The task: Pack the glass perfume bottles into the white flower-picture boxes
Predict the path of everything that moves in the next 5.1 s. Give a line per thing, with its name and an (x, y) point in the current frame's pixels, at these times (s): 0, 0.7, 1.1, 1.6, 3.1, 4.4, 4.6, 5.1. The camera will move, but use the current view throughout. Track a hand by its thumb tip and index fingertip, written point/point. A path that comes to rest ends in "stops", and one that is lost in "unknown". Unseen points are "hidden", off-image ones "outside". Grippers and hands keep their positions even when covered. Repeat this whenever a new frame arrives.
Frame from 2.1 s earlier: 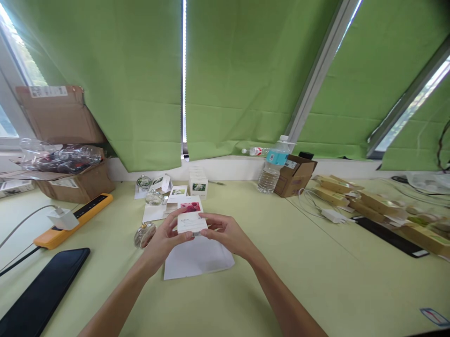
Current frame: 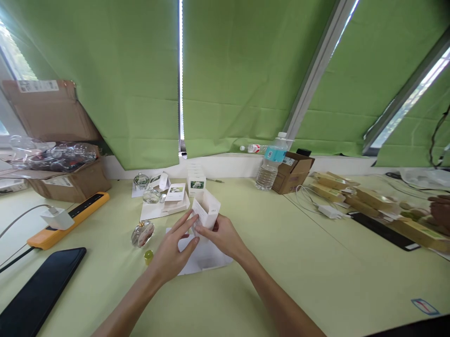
white box with pink flower picture: (205, 213) (228, 205) stops
white cardboard insert: (201, 256) (201, 256) (201, 256) (201, 256) (199, 219) (192, 237) stops
left hand: (199, 238)/(199, 216) (184, 227)/(185, 231) (181, 224)/(181, 228) (177, 220)/(177, 223) unknown
right hand: (198, 228)/(199, 223) (231, 211)/(233, 204) (231, 221)/(231, 212) (225, 227)/(233, 238) (223, 211)/(222, 215) (209, 217)/(223, 231) (207, 220)/(222, 232) (205, 219)/(213, 240)

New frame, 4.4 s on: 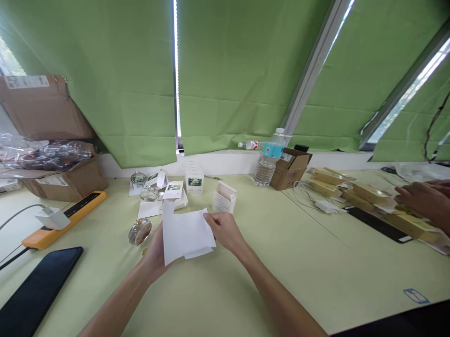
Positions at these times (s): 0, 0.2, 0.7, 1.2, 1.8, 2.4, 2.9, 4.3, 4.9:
white box with pink flower picture: (224, 199) (224, 199) (224, 199) (224, 199) (224, 199) (224, 199) (224, 199) (212, 215) (212, 215)
white cardboard insert: (188, 234) (191, 235) (190, 233) (189, 233) (189, 232) (196, 227) (197, 228) (190, 216) (190, 217)
left hand: (180, 225)/(181, 230) (182, 221)/(189, 228) (182, 217)/(190, 219) (181, 220)/(189, 222) (189, 223)/(191, 218) (190, 229)/(190, 217) (190, 231)/(191, 221) (182, 219)/(182, 210) (181, 220)/(182, 211)
right hand: (206, 214)/(221, 227) (205, 217)/(220, 229) (203, 216)/(211, 236) (202, 220)/(199, 233) (202, 221)/(197, 226) (205, 232)/(203, 226) (204, 234)/(201, 226) (216, 211)/(209, 213) (213, 209)/(206, 217)

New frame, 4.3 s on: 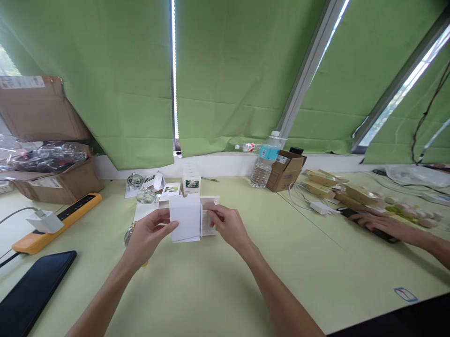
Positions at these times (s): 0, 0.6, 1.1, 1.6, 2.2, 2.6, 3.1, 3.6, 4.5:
white box with pink flower picture: (208, 217) (208, 217) (209, 208) (209, 208) (202, 230) (205, 232) stops
white cardboard insert: (186, 218) (186, 219) (191, 223) (223, 195) (212, 201) (210, 203) (213, 201) (210, 203) (206, 207)
left hand: (178, 221)/(178, 213) (177, 222)/(178, 213) (181, 226)/(182, 216) (190, 228)/(189, 214) (193, 226)/(198, 218) (194, 232)/(196, 215) (193, 232)/(194, 214) (192, 232)/(192, 217) (191, 233)/(191, 220)
right hand: (212, 213)/(205, 215) (209, 211)/(203, 219) (198, 228)/(196, 221) (228, 199)/(227, 200) (217, 205)/(216, 206) (213, 208)/(214, 208) (218, 205)/(220, 207) (215, 208)/(220, 212) (211, 214)/(212, 212)

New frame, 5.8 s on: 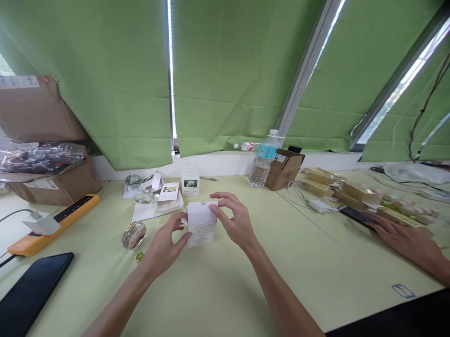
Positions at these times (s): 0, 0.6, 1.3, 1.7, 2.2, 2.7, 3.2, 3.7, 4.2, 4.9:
white box with pink flower picture: (201, 233) (201, 233) (197, 229) (197, 229) (196, 229) (195, 228) (195, 228) (195, 226) (206, 214) (207, 212)
white cardboard insert: (202, 213) (201, 213) (196, 214) (196, 214) (196, 215) (195, 216) (194, 214) (195, 213) (207, 200) (208, 199)
left hand: (189, 232)/(190, 217) (189, 231)/(189, 215) (186, 229)/(185, 212) (186, 229)/(186, 213) (186, 229)/(185, 213) (184, 228)/(183, 211) (184, 228)/(182, 209) (185, 228)/(178, 204) (168, 216)/(167, 209) unknown
right hand: (215, 206)/(216, 214) (211, 213)/(213, 215) (208, 217)/(204, 217) (207, 216)/(203, 215) (207, 219)/(202, 220) (205, 226)/(200, 222) (204, 224)/(204, 199) (205, 230)/(202, 221) (215, 218)/(213, 211) (222, 231)/(223, 226)

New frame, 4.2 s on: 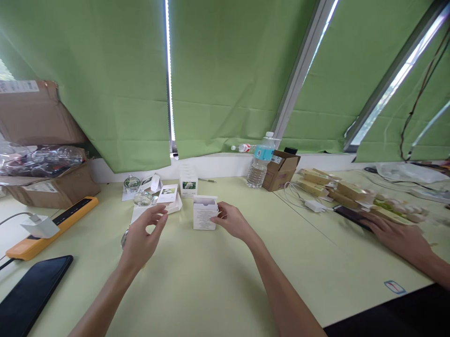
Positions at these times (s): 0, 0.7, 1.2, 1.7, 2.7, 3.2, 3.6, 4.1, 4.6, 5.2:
round glass perfume bottle: (125, 239) (125, 239) (125, 239) (132, 236) (136, 237) (140, 237) (139, 237) (140, 238) (147, 243) (153, 249)
yellow-gold perfume cap: (138, 257) (138, 257) (138, 257) (138, 257) (160, 238) (173, 234) stops
small gold spray nozzle: hidden hidden hidden hidden (156, 250) (156, 250) (156, 249) (156, 249) (159, 230) (154, 234)
right hand: (213, 219)/(212, 212) (220, 231)/(221, 227) (190, 242)/(190, 248) (168, 261)/(161, 253) (162, 242)/(157, 235) (172, 235)/(169, 228) (158, 253)/(155, 253) (161, 249)/(157, 253) (165, 235)/(159, 232) (160, 236)/(152, 232)

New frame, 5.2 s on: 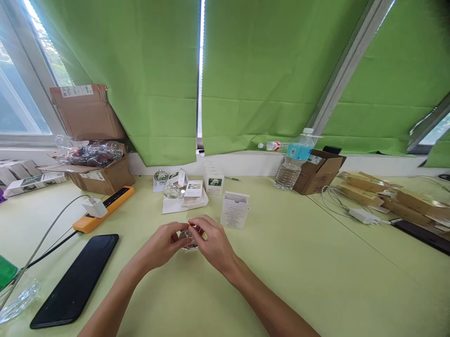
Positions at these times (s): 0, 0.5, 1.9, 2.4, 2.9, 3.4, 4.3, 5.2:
small gold spray nozzle: (188, 226) (189, 226) hidden (191, 226) (213, 215) (212, 218) (190, 228) (186, 226)
left hand: (192, 238)/(194, 238) (192, 238)/(193, 240) (191, 238)/(192, 240) (192, 237)/(192, 241) (192, 244)/(190, 227) (173, 228)/(174, 222) (189, 222)/(191, 234) (189, 238)/(190, 239)
right hand: (194, 228)/(186, 224) (194, 229)/(187, 228) (192, 231)/(187, 230) (193, 231)/(188, 222) (217, 216)/(211, 216) (215, 219)/(209, 221) (191, 232)/(185, 225) (191, 229)/(182, 226)

